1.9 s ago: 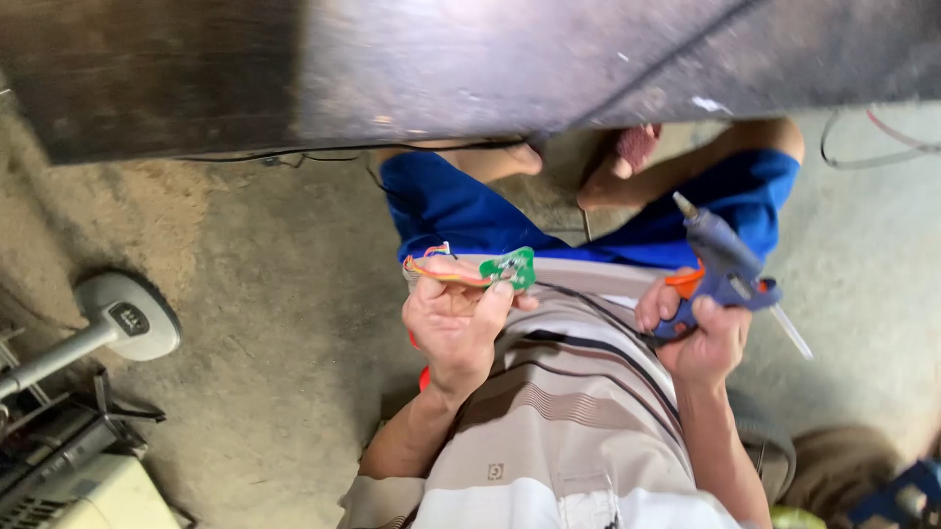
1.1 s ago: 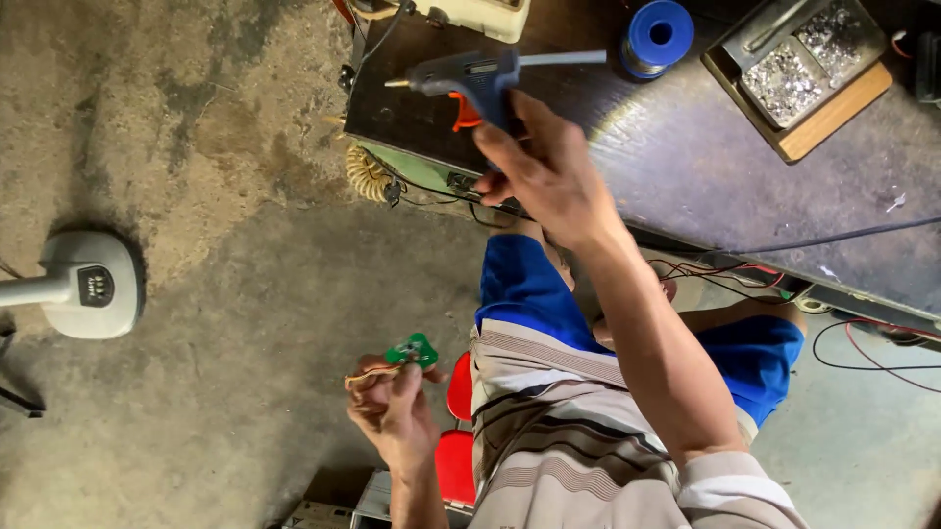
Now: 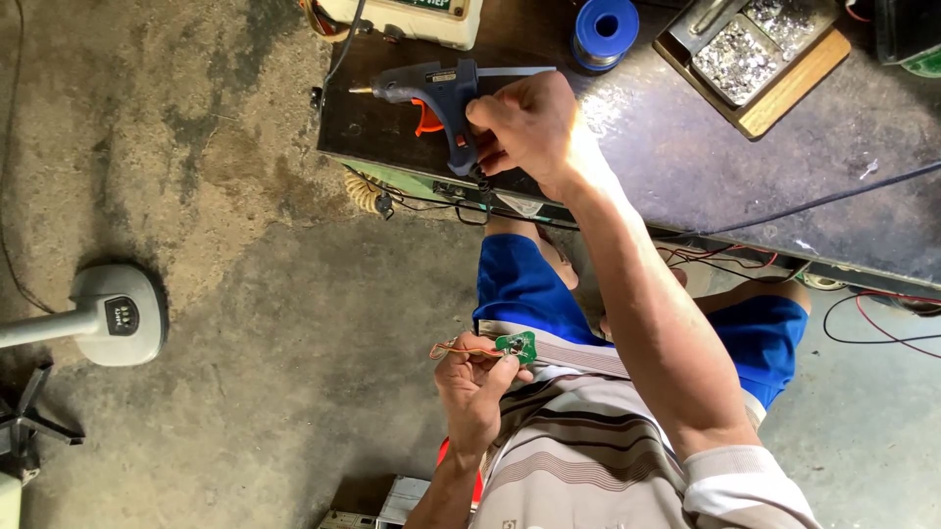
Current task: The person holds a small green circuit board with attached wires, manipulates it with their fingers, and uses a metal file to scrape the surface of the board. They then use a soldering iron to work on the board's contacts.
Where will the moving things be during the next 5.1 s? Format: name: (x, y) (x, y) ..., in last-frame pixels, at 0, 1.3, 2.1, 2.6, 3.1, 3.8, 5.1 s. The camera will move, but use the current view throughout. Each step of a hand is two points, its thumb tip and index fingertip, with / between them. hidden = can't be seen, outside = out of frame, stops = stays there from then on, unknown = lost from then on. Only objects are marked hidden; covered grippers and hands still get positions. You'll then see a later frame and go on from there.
small green circuit board with wires: (516, 348) (687, 354) (670, 346) (655, 359) (669, 357) (669, 371) (666, 366)
blue hot glue gun: (441, 93) (641, 151) (641, 151) (641, 151) (641, 151) hidden hidden
left hand: (511, 358)/(497, 361) (686, 366)/(690, 374) (654, 353)/(660, 354) (641, 376)/(645, 379) (651, 357)/(663, 366) (674, 392)/(669, 339) (659, 375)/(665, 345)
right hand: (472, 111)/(475, 137) (702, 378)/(694, 371) (750, 363)/(732, 378) (711, 378)/(709, 373) (680, 377)/(678, 382) (680, 388)/(682, 400) (681, 372)/(681, 369)

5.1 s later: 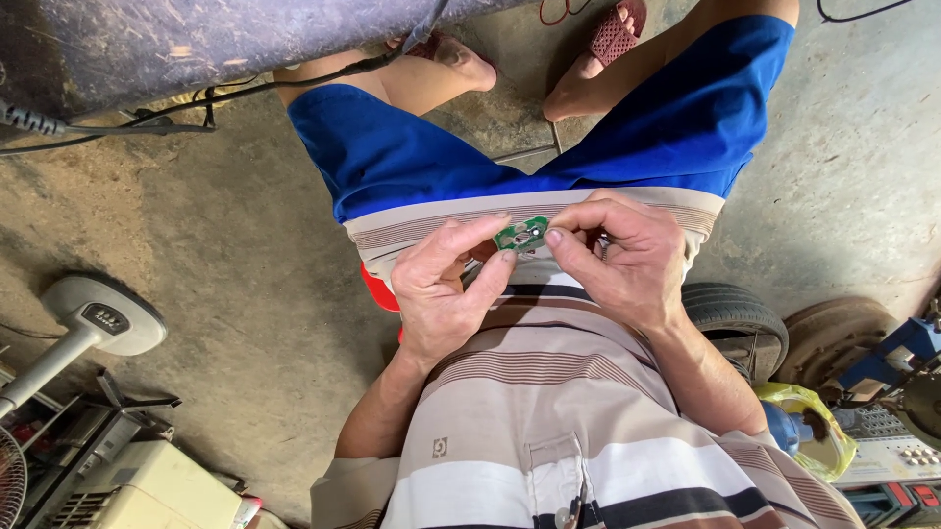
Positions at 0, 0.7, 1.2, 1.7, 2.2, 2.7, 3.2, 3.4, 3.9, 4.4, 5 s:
small green circuit board with wires: (522, 235) (525, 232) (537, 259) (529, 260) (524, 254) (524, 254) (523, 254) (520, 255) (520, 255) (524, 257) (528, 261)
left hand: (514, 251)/(504, 214) (508, 244)/(510, 238) (501, 260)/(525, 270) (490, 272)/(517, 275) (493, 259)/(507, 267) (513, 267)/(510, 262) (519, 281)/(497, 264) (517, 285)/(484, 274) (515, 285)/(474, 275) (516, 279)/(482, 283) (542, 297)/(491, 280)
right hand: (549, 229)/(547, 226) (641, 181)/(620, 205) (560, 238)/(563, 228) (563, 263)/(556, 236) (552, 278)/(557, 229) (550, 275)/(555, 230) (547, 275)/(552, 231) (544, 274)/(549, 230) (543, 280)/(553, 231) (543, 274)/(551, 231) (555, 279)/(541, 229)

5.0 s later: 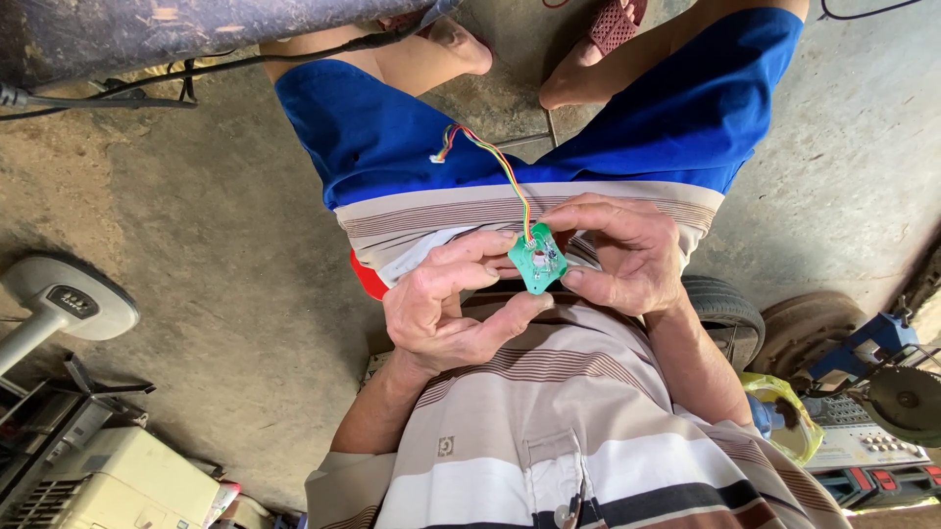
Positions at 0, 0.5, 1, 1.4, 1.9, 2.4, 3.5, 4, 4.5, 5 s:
small green circuit board with wires: (538, 257) (540, 255) (537, 254) (537, 253) (536, 251) (535, 238) (538, 240) stops
left hand: (554, 295)/(503, 277) (535, 290)/(503, 266) (527, 290)/(496, 265) (529, 289)/(497, 266) (528, 287)/(497, 263) (520, 262)/(505, 247) (527, 277)/(497, 253) (531, 279)/(501, 260) stops
right hand: (563, 275)/(550, 223) (565, 280)/(565, 220) (556, 279)/(560, 222) (556, 274)/(560, 221) (557, 275)/(561, 220) (543, 265)/(558, 211) (555, 266)/(562, 209) stops

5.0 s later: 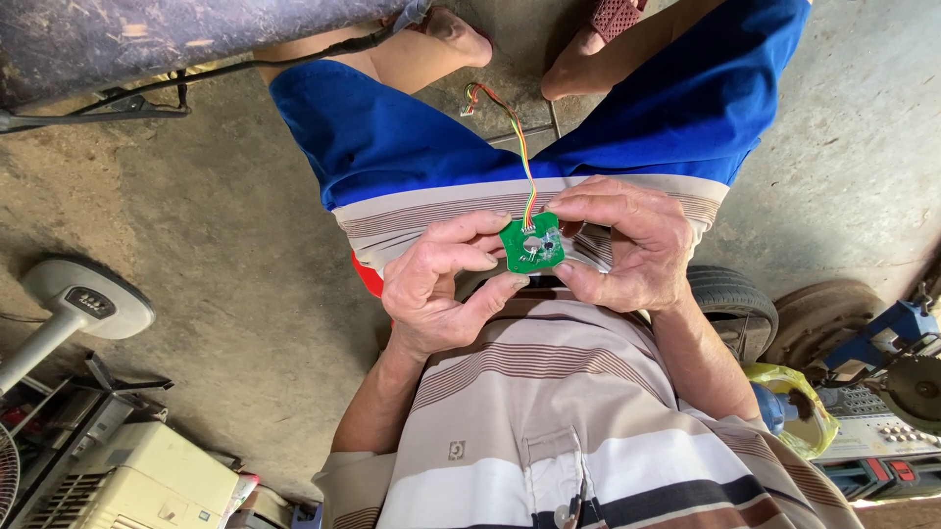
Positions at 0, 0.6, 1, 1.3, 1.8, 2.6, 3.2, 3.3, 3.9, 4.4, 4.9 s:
small green circuit board with wires: (532, 242) (532, 243) (533, 243) (533, 242) (533, 243) (528, 234) (515, 218) (520, 224) (517, 231) (525, 237) (526, 235)
left hand: (524, 278)/(493, 260) (522, 276)/(494, 258) (524, 276)/(493, 260) (525, 276)/(494, 261) (524, 277)/(496, 262) (520, 271)/(497, 239) (506, 250)/(488, 218) (517, 254)/(496, 222) (527, 261)/(512, 224) (534, 263)/(528, 229) (534, 264)/(522, 230)
right hand: (554, 263)/(557, 211) (553, 265)/(557, 213) (553, 266)/(556, 211) (553, 263)/(557, 212) (555, 266)/(558, 211) (543, 255)/(549, 201) (543, 243)/(548, 194) (545, 236)/(544, 204) (526, 241)/(521, 241) (525, 244)/(531, 247) (532, 239)/(537, 246)

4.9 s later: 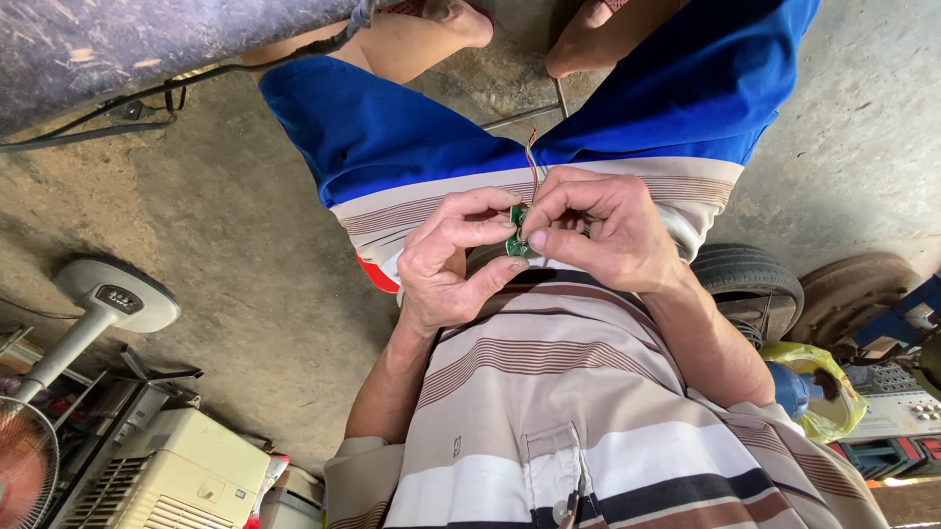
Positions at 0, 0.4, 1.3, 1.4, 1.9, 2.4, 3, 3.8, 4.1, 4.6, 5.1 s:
small green circuit board with wires: (519, 232) (516, 231) (511, 233) (510, 232) (526, 240) (525, 237) (522, 231) (526, 236) (529, 238) (541, 245) (543, 254)
left hand: (527, 263)/(513, 228) (527, 262)/(513, 229) (506, 264)/(482, 230) (505, 265)/(481, 228) (530, 278)/(508, 246) (533, 268)/(512, 244) (528, 262)/(503, 234) (534, 268)/(514, 243) (536, 269)/(518, 244) (546, 276)/(530, 244) (538, 283)/(524, 245)
right hand: (526, 236)/(532, 242) (527, 233)/(528, 240) (594, 188)/(584, 206) (575, 199)/(588, 183) (541, 238)/(539, 239) (539, 227)/(537, 235) (559, 242)/(599, 222) (540, 225)/(587, 239) (548, 226)/(585, 244) (565, 235)/(589, 253) (583, 225)/(607, 240)

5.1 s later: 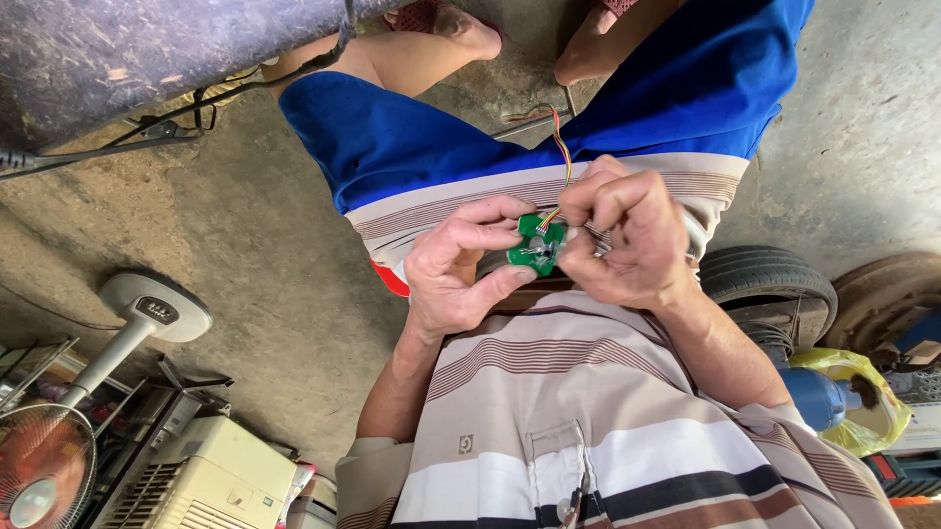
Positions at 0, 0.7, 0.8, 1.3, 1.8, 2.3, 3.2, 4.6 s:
small green circuit board with wires: (538, 245) (515, 250) (515, 250) (510, 205) (502, 205) (507, 220) (511, 239) (538, 268)
left hand: (534, 273)/(519, 236) (485, 238)/(509, 222) (490, 242)/(509, 222) (476, 215)/(489, 210) (471, 201)/(481, 226) (476, 214)/(483, 240) (496, 229)/(500, 236) (504, 280)/(501, 248)
right hand: (578, 217)/(599, 230) (526, 230)/(526, 230) (525, 235)/(524, 236) (539, 228)/(538, 223) (523, 236)/(532, 190) (497, 245)/(519, 202) (505, 247)/(512, 214) (570, 303)/(526, 240)

